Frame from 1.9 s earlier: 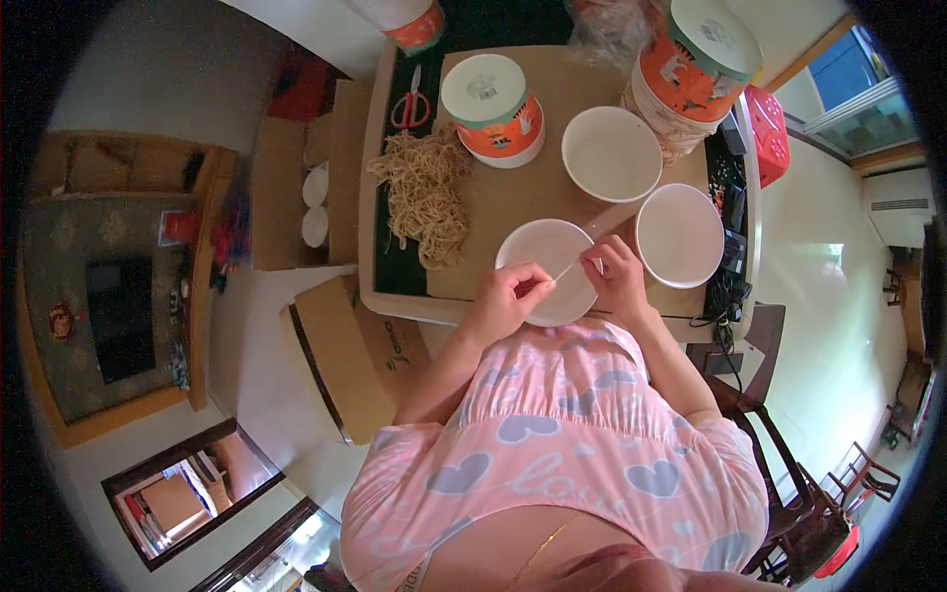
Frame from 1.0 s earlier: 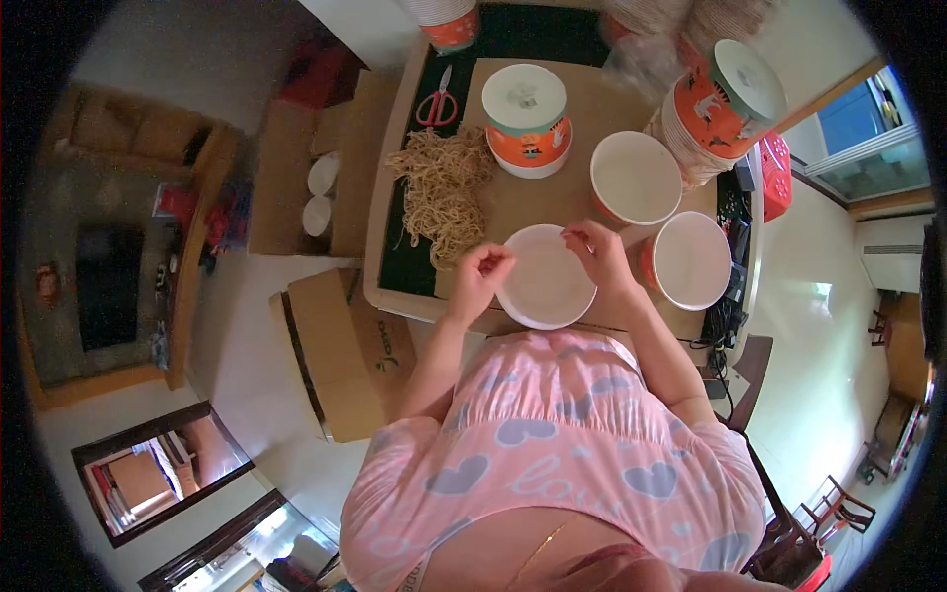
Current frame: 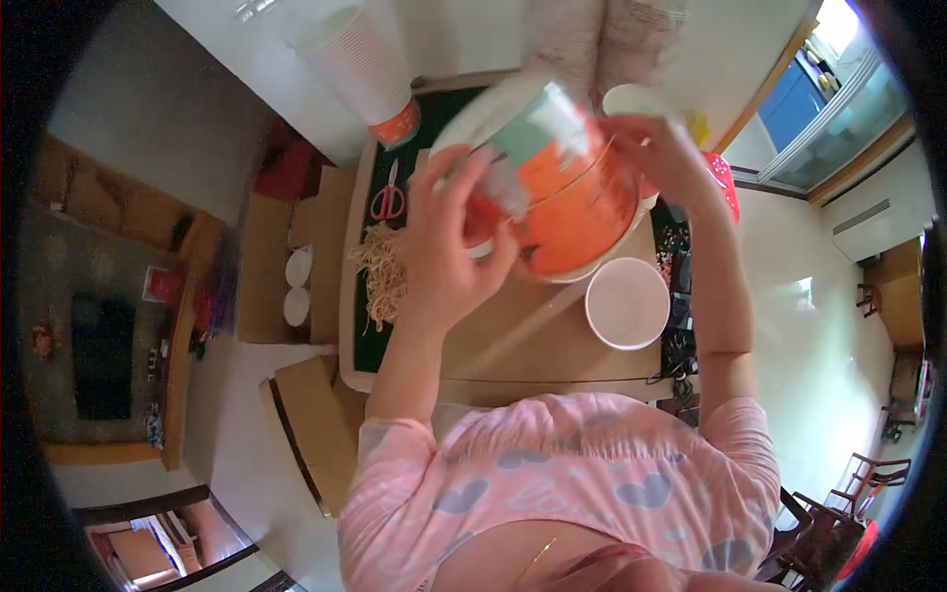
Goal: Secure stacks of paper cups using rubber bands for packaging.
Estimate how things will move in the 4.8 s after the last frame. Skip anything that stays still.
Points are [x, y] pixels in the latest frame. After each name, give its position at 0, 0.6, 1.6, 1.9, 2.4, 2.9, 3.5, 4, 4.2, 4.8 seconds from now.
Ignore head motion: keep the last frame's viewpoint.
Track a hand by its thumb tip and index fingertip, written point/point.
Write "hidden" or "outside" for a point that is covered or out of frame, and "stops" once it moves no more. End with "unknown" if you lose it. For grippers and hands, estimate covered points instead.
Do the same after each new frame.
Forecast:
orange and green paper bucket: [545, 178] [632, 126] [631, 141] stops
orange and green paper bucket: [626, 303] [626, 303] [538, 344] [502, 336] stops
length of tan twine: hidden hidden hidden hidden hidden hidden [368, 220] [495, 313] [505, 349] hidden
left hand: [499, 220]/[488, 151] [654, 183]/[668, 135] [440, 350]/[439, 342] [432, 343]/[430, 337] [429, 307]/[428, 304] [427, 267]/[425, 262] [344, 215]/[347, 218] [487, 321]/[482, 317] [503, 363]/[498, 360] [522, 385]/[516, 373]
right hand: [615, 139]/[596, 124] [655, 117]/[642, 115] [585, 338]/[583, 322] [576, 326]/[571, 313] [599, 316]/[602, 284] [665, 263]/[664, 249] [657, 267]/[656, 259] [511, 315]/[493, 320] [521, 314]/[506, 321] [682, 280]/[667, 276]

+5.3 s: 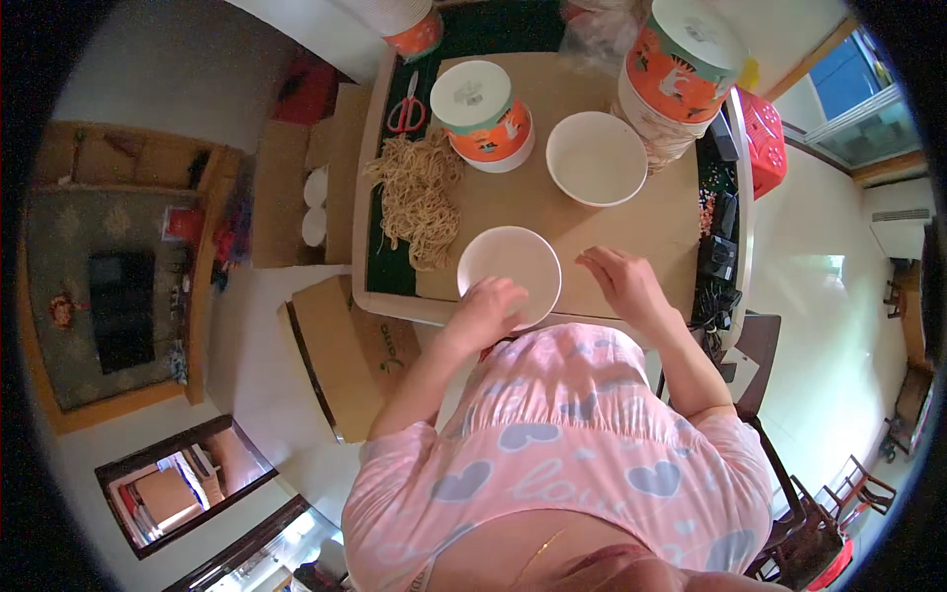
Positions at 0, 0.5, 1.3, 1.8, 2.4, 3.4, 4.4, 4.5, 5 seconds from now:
orange and green paper bucket: [509, 277] [503, 275] [507, 278] [507, 279] [504, 271] [497, 250] stops
length of tan twine: hidden [556, 273] [569, 283] [563, 278] [539, 266] [546, 295] [529, 293] stops
left hand: [519, 305]/[517, 297] [554, 273]/[553, 288] [546, 269]/[541, 263] [546, 266]/[544, 267] [537, 260]/[534, 266] [536, 272]/[536, 263] [520, 255]/[525, 255] [519, 253]/[526, 252] [511, 254]/[513, 256]
right hand: [591, 267]/[587, 261] [566, 279]/[567, 276] [569, 262]/[570, 261] [566, 273]/[565, 264] [542, 263]/[543, 256] [539, 256]/[541, 253] stops

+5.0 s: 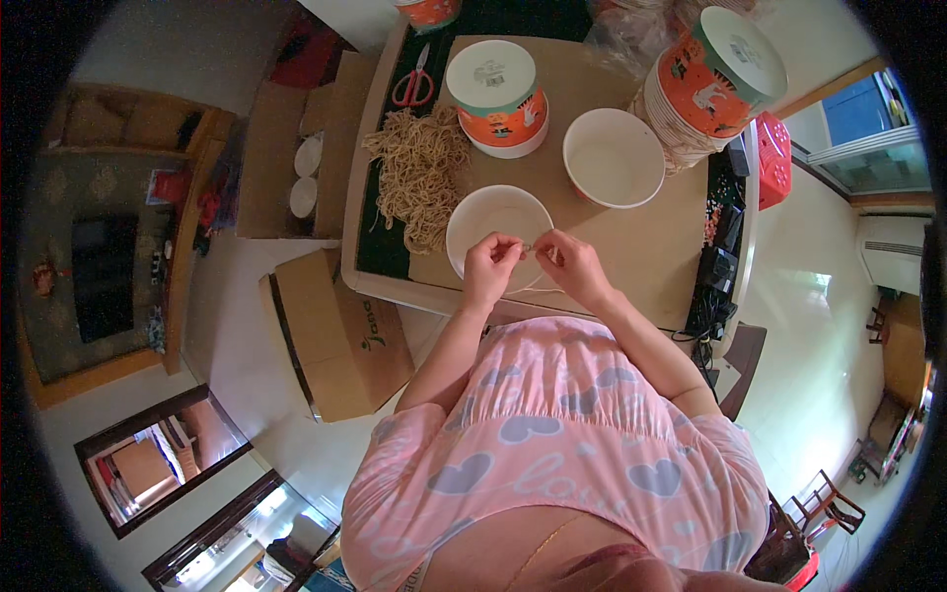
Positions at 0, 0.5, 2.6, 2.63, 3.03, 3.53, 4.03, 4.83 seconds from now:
orange and green paper bucket: [500, 238] [504, 249] [497, 246] [500, 247] [531, 230] stops
length of tan twine: [530, 287] [529, 252] [545, 246] [539, 236] [482, 215] [486, 274] [511, 272] [532, 280]
left hand: [517, 246]/[520, 248] [523, 253]/[524, 252] [520, 261]/[529, 245] [515, 259]/[524, 237] [471, 254]/[481, 233] [491, 283]/[501, 266] [560, 274]/[560, 266] [586, 288]/[596, 261]
right hand: [541, 256]/[543, 250] [539, 253]/[535, 245] [551, 255]/[560, 235] [551, 253]/[559, 232] [531, 172]/[522, 157] [567, 294]/[558, 296] [710, 237]/[711, 223] [597, 287]/[593, 266]

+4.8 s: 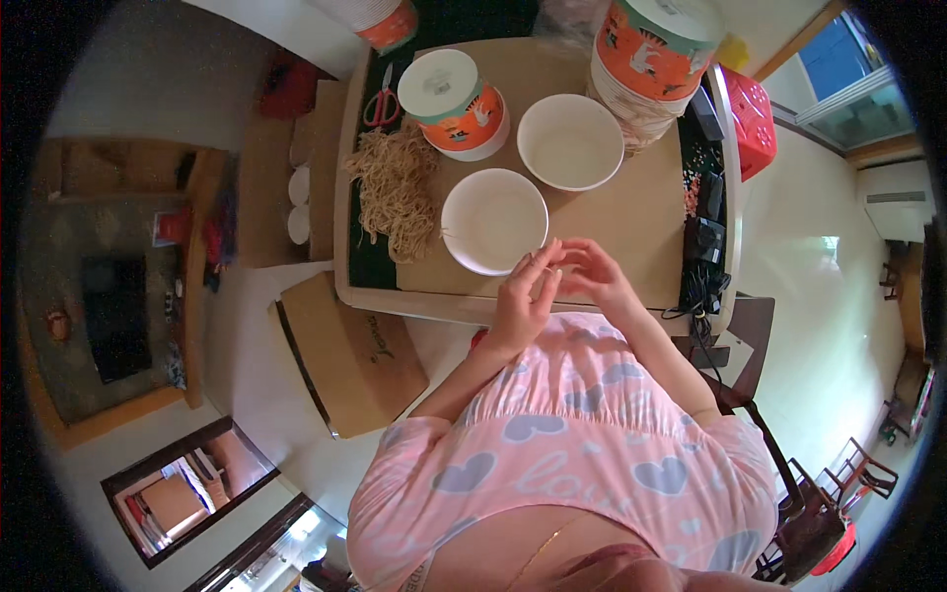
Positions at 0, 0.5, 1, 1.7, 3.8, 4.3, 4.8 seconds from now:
length of tan twine: [500, 272] [553, 267] [557, 281] [531, 240] [542, 244] [545, 242] [549, 243]
left hand: [555, 274]/[560, 245] [531, 264]/[527, 236] [537, 281]/[535, 261] [518, 240]/[513, 233] [535, 245]/[535, 234] [535, 244]/[535, 233] [535, 241]/[531, 217]
right hand: [568, 272]/[562, 251] [601, 281]/[597, 293] [619, 242]/[616, 250] [553, 229]/[549, 225] [555, 239]/[556, 232] [557, 241]/[559, 236] [566, 236]/[564, 228]

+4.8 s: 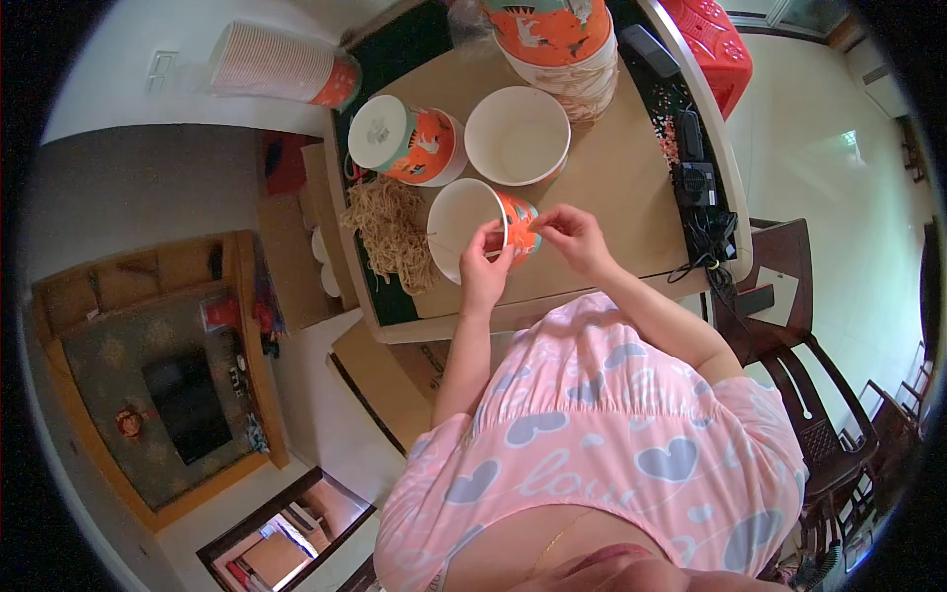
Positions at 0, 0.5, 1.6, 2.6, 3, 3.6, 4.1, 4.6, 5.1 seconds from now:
length of tan twine: [525, 243] [541, 214] [515, 239] [531, 259] [520, 259] [523, 242] [527, 238] [480, 248] [522, 239]
left hand: [513, 245]/[502, 224] [509, 250]/[501, 232] [513, 249]/[509, 231] [512, 236]/[511, 233] [520, 274]/[516, 265] [540, 249]/[524, 233] [534, 242]/[527, 243] [530, 249]/[532, 244] [518, 231]/[527, 234]
right hand: [539, 231]/[535, 224] [562, 215]/[559, 215] [523, 235]/[527, 226] [529, 228]/[529, 219] [521, 226]/[523, 222] [529, 233]/[531, 230] [535, 230]/[536, 227] [533, 224]/[534, 224] [530, 234]/[524, 227]

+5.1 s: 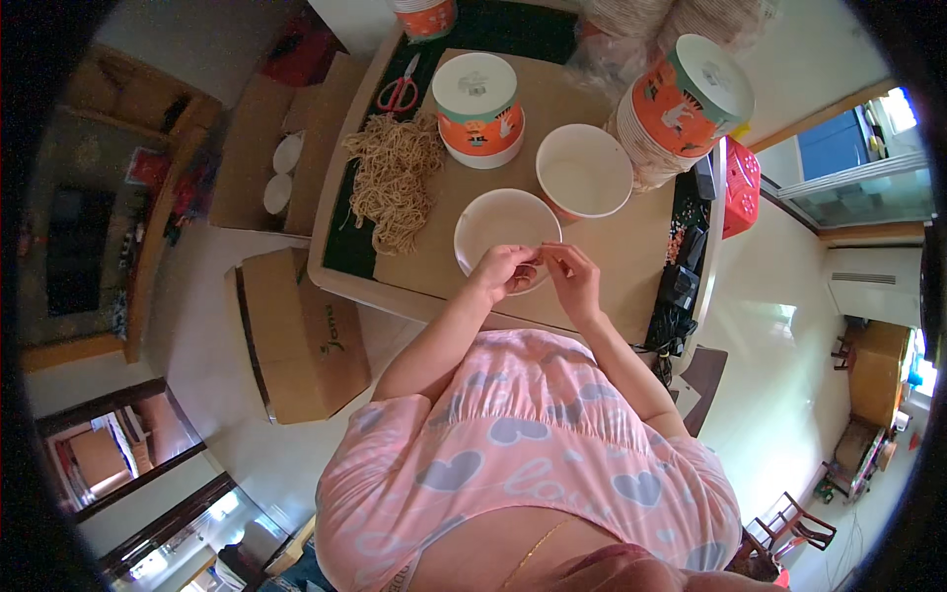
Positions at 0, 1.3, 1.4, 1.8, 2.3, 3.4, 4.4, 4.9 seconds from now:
orange and green paper bucket: [507, 241] [502, 242] [500, 242] [507, 256] [507, 257] [502, 258] [512, 248] [713, 39]
left hand: [533, 249]/[539, 255] [520, 254]/[522, 256] [518, 255]/[519, 257] [521, 256]/[523, 256] [524, 264]/[527, 263] [524, 269]/[526, 269] [448, 220]/[452, 193] [690, 61]/[728, 17]
right hand: [549, 257]/[547, 249] [535, 265]/[539, 257] [535, 264]/[539, 257] [540, 260]/[537, 255] [540, 265]/[538, 254] [559, 263]/[562, 254] [555, 235]/[545, 210] [765, 56]/[755, 44]

